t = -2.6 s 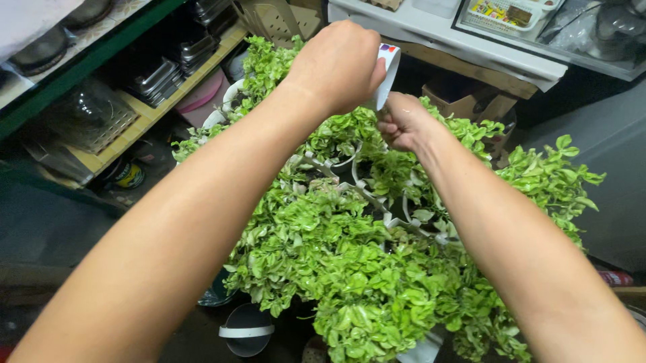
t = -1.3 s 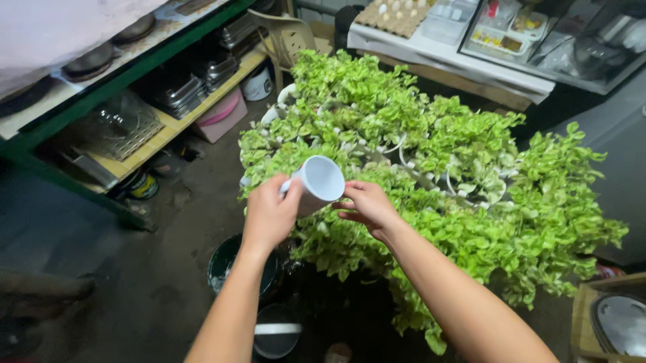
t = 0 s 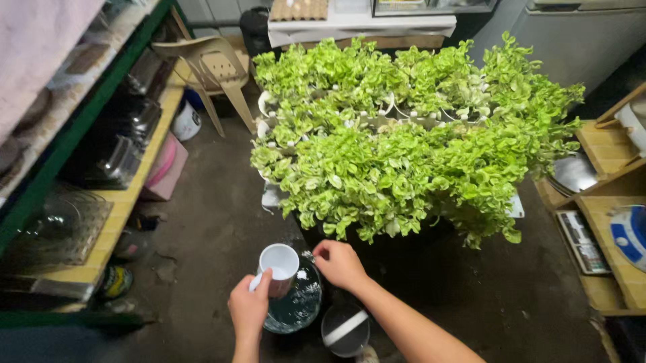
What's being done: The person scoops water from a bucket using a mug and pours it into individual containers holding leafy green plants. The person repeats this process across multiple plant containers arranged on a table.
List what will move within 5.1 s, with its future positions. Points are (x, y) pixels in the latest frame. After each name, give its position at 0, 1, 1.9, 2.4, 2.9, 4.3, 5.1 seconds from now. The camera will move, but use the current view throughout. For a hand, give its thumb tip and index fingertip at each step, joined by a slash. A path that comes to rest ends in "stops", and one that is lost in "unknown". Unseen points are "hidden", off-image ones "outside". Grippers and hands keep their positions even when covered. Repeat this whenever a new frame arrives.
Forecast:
white printed mug: (278, 269) (252, 288) (275, 316) (279, 315) (277, 327) (299, 135) (335, 72)
left hand: (267, 271)/(263, 287) (242, 289)/(244, 289) (270, 326)/(270, 323) (279, 327)/(279, 324) (266, 317)/(263, 322) (284, 120)/(292, 131) (330, 54)/(337, 63)
right hand: (317, 257)/(316, 253) (290, 293)/(293, 290) (316, 337)/(318, 334) (305, 357)/(308, 355) outside (368, 156)/(362, 162) (384, 109)/(379, 111)

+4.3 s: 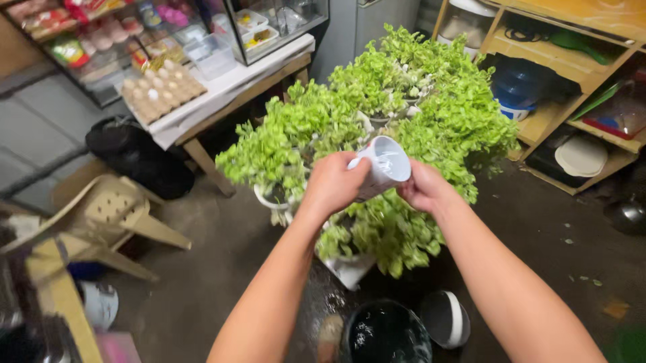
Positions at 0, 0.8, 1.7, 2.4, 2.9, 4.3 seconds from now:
white printed mug: (382, 166) (360, 102) (353, 60) (357, 58) (329, 59) (283, 41)
left hand: (366, 161)/(362, 168) (351, 90)/(350, 96) (344, 45)/(340, 56) (350, 43)/(346, 51) (320, 40)/(317, 53) (276, 26)/(272, 32)
right hand: (397, 156)/(396, 163) (383, 114)/(379, 118) (385, 78)/(383, 81) (376, 82)/(375, 83) (369, 89)/(364, 97) (312, 78)/(312, 81)

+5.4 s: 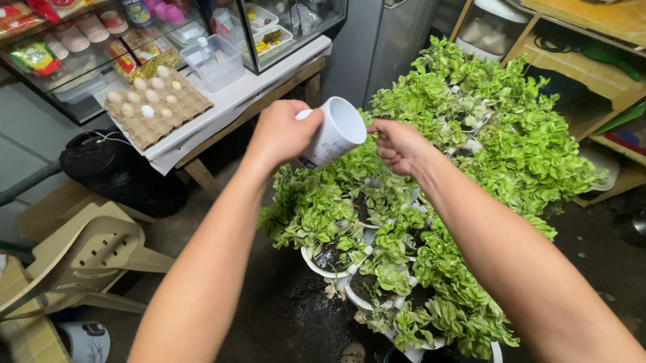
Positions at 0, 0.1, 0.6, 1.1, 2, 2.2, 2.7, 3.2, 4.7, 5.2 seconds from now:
white printed mug: (331, 132) (324, 133) (339, 111) (379, 85) (375, 23) outside (444, 100) (583, 282) outside outside
left hand: (321, 115)/(314, 121) (316, 115)/(307, 121) (333, 98)/(323, 99) (376, 75)/(367, 78) (415, 37)/(413, 43) (432, 15)/(429, 15) (434, 87)/(419, 99) (574, 269)/(552, 264) outside outside
right hand: (372, 128)/(382, 133) (364, 128)/(380, 134) (343, 121)/(344, 132) (370, 105)/(365, 112) (408, 61)/(395, 65) (434, 50)/(421, 52) (481, 98)/(474, 101) (583, 251)/(568, 244) outside outside

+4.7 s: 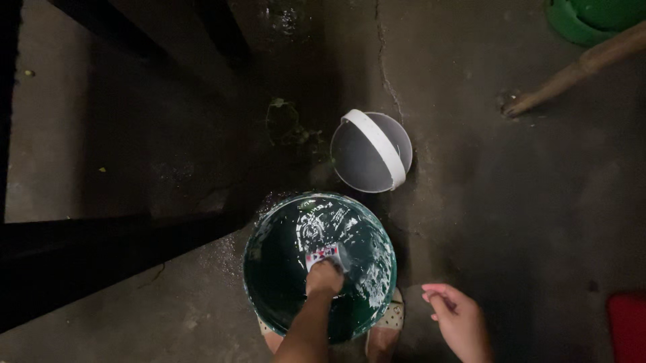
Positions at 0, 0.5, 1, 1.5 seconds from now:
white printed mug: (326, 256) (343, 308) hidden hidden
left hand: (338, 265)/(330, 265) (317, 328)/(313, 339) unknown
right hand: (433, 294)/(424, 288) (463, 314)/(451, 304) (332, 338)/(326, 304) unknown

